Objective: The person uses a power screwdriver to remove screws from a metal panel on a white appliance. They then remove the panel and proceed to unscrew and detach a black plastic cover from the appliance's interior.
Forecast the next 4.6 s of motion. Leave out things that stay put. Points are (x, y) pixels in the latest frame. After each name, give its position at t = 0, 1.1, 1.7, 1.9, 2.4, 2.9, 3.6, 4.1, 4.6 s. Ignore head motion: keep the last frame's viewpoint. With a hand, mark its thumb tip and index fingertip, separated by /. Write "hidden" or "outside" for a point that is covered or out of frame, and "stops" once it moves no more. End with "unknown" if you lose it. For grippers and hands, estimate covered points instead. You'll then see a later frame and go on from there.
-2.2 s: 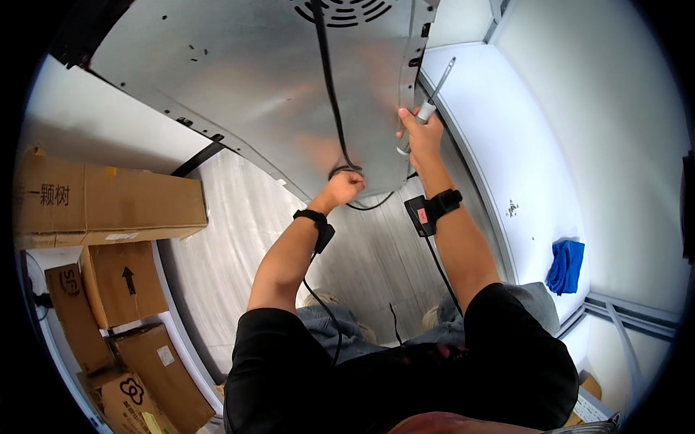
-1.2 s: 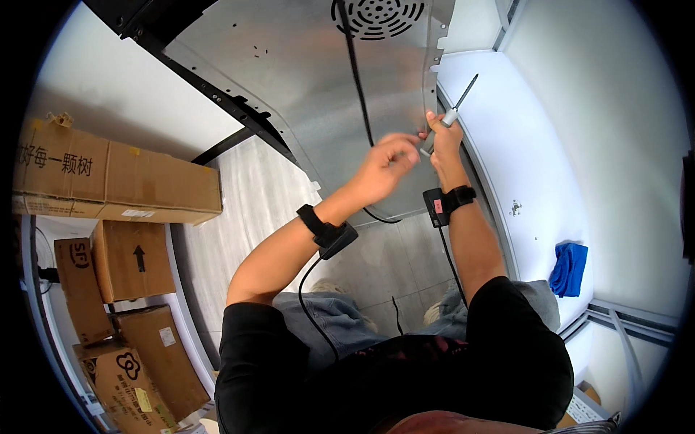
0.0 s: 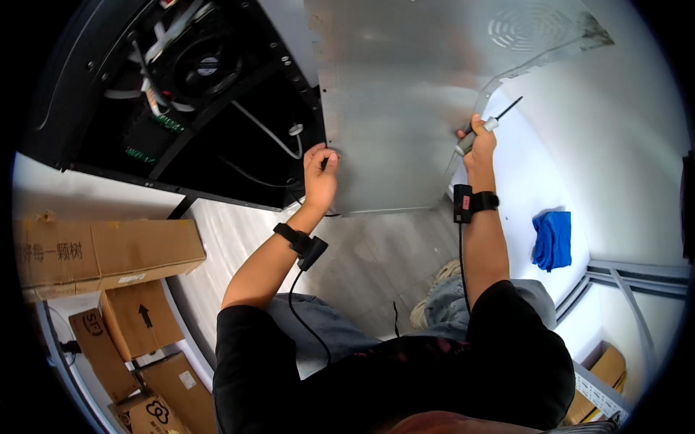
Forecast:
silver metal panel with vent: (402, 98) (413, 106) (427, 142) (429, 125) (431, 116) (445, 122) (470, 133) (462, 141) (466, 163)
gray power screwdriver: (490, 125) (521, 104) (571, 98) (573, 87) (592, 92) (607, 114) (582, 172) (550, 192) (525, 214)
left hand: (337, 155)/(339, 158) (327, 131)/(331, 133) (349, 134)/(353, 136) (354, 127)/(356, 130) (355, 187)/(359, 190) (374, 193)/(379, 194) (342, 131)/(347, 130) (330, 112)/(336, 111) (339, 100)/(343, 104)
right hand: (476, 114)/(475, 121) (505, 90)/(502, 95) (552, 75)/(550, 75) (554, 63)/(555, 64) (574, 63)/(575, 63) (595, 89)/(595, 89) (581, 150)/(576, 150) (533, 175)/(539, 173) (512, 197)/(522, 191)

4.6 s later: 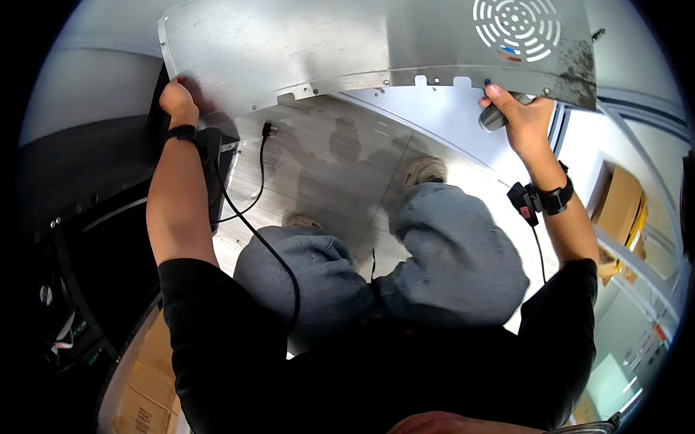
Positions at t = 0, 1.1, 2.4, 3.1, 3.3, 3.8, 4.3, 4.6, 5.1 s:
silver metal panel with vent: (375, 38) (348, 25) (350, 10) (348, 18) (351, 17) (340, 10) stops
gray power screwdriver: (516, 105) (490, 106) (469, 89) (488, 99) (491, 97) (478, 123) (467, 144) (405, 86) hidden
left hand: (175, 77)/(183, 76) (167, 47)/(172, 57) (312, 7)/(309, 9) (396, 91)/(392, 86) (406, 105)/(402, 100) (411, 92)/(408, 83) (402, 98)/(403, 88) (374, 88)/(379, 73) unknown
right hand: (488, 85)/(495, 67) (471, 87)/(473, 82) (461, 68)/(461, 67) (467, 86)/(472, 87) (471, 86)/(476, 84) (461, 113)/(461, 105) (446, 133)/(449, 129) (381, 113)/(385, 93) unknown

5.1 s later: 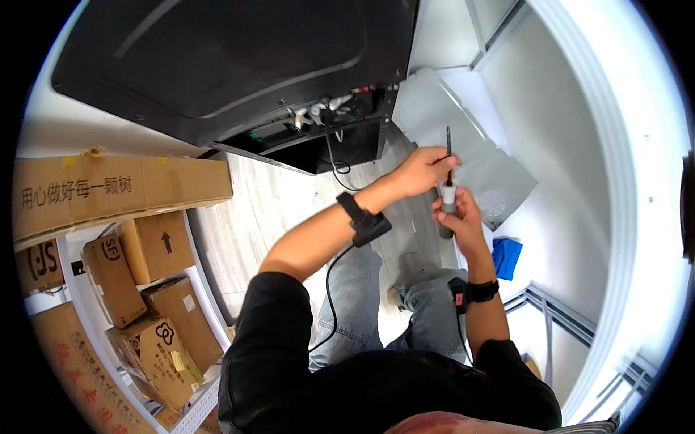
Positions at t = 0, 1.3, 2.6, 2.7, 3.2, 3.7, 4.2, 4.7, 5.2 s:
gray power screwdriver: (448, 193) (201, 79) (175, 54) (165, 46) (176, 54) (145, 58) (166, 59) (182, 72) (206, 78)
left hand: (452, 162)/(457, 166) outside outside/(222, 5) outside/(215, 2) outside/(218, 11) outside/(211, 13) outside/(222, 22) outside/(238, 16) outside/(249, 9)
right hand: (440, 215)/(444, 195) (160, 262)/(211, 155) (117, 225)/(185, 99) (95, 220)/(168, 99) (115, 158)/(195, 126) (60, 211)/(150, 149) (78, 183)/(186, 115) (112, 201)/(213, 128) (149, 162)/(231, 116)

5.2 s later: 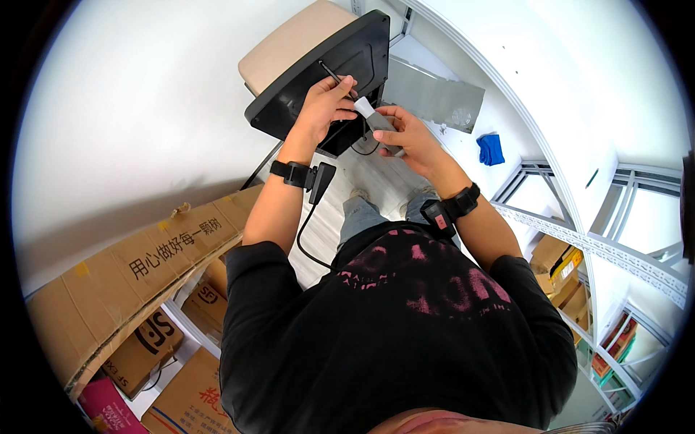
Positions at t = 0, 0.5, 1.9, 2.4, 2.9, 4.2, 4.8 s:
gray power screwdriver: (366, 109) (367, 111) (545, 145) (552, 136) (486, 73) (414, 68) (410, 64)
small screw: (321, 63) (321, 64) hidden (532, 93) stops
left hand: (349, 80)/(356, 86) (340, 75)/(347, 75) (526, 79)/(523, 81) (525, 96)/(525, 92) (439, 65)/(437, 64) (382, 31)/(388, 35) (379, 32)/(382, 32)
right hand: (379, 125)/(375, 116) (377, 136)/(372, 121) (545, 165)/(544, 151) (551, 154)/(549, 142) (498, 94)/(484, 84) (439, 78)/(418, 75) (434, 76)/(417, 74)

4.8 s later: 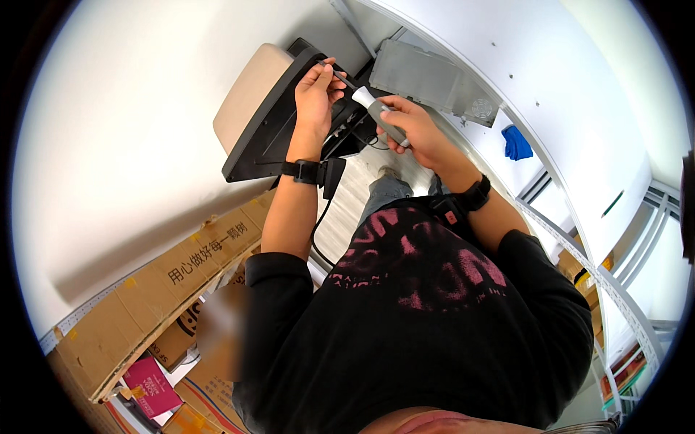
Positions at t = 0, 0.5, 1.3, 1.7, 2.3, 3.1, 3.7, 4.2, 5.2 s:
gray power screwdriver: (365, 98) (358, 97) (359, 98) (360, 97) (362, 98) (362, 99) (363, 100) (364, 104) (421, 112)
small screw: hidden hidden hidden hidden hidden hidden (320, 58) (320, 59) (372, 66)
left hand: (328, 66)/(335, 62) (334, 65)/(343, 70) (340, 68)/(350, 73) (346, 71)/(354, 76) (348, 71)/(357, 77) (345, 73)/(354, 74) (345, 73)/(351, 70) (345, 74)/(349, 71) (369, 61)/(380, 61)
right hand: (385, 112)/(374, 107) (371, 121)/(372, 103) (381, 116)/(370, 104) (380, 126)/(374, 105) (389, 119)/(376, 112) (386, 117)/(376, 107) (379, 121)/(373, 111) (381, 118)/(374, 111) (445, 131)/(433, 122)

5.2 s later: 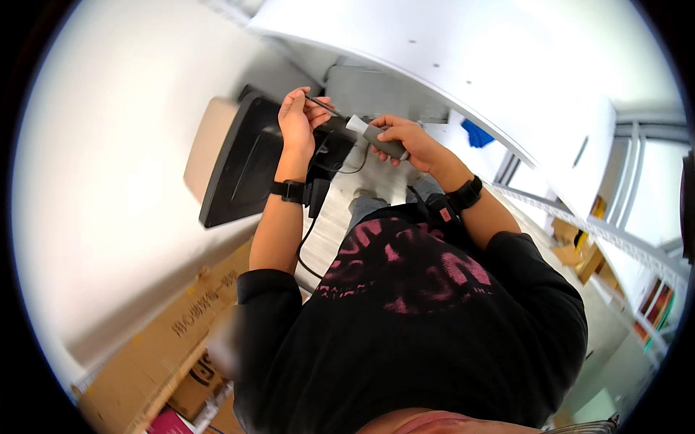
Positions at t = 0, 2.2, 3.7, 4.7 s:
gray power screwdriver: (357, 125) (335, 143) stops
small screw: (305, 95) (471, 83) stops
left hand: (301, 92)/(313, 90) (304, 121)/(308, 116) (304, 117)/(307, 117) (310, 119)/(312, 123)
right hand: (383, 135)/(372, 131) (351, 148)/(344, 146) (344, 146)/(341, 131) (343, 152)/(344, 140)

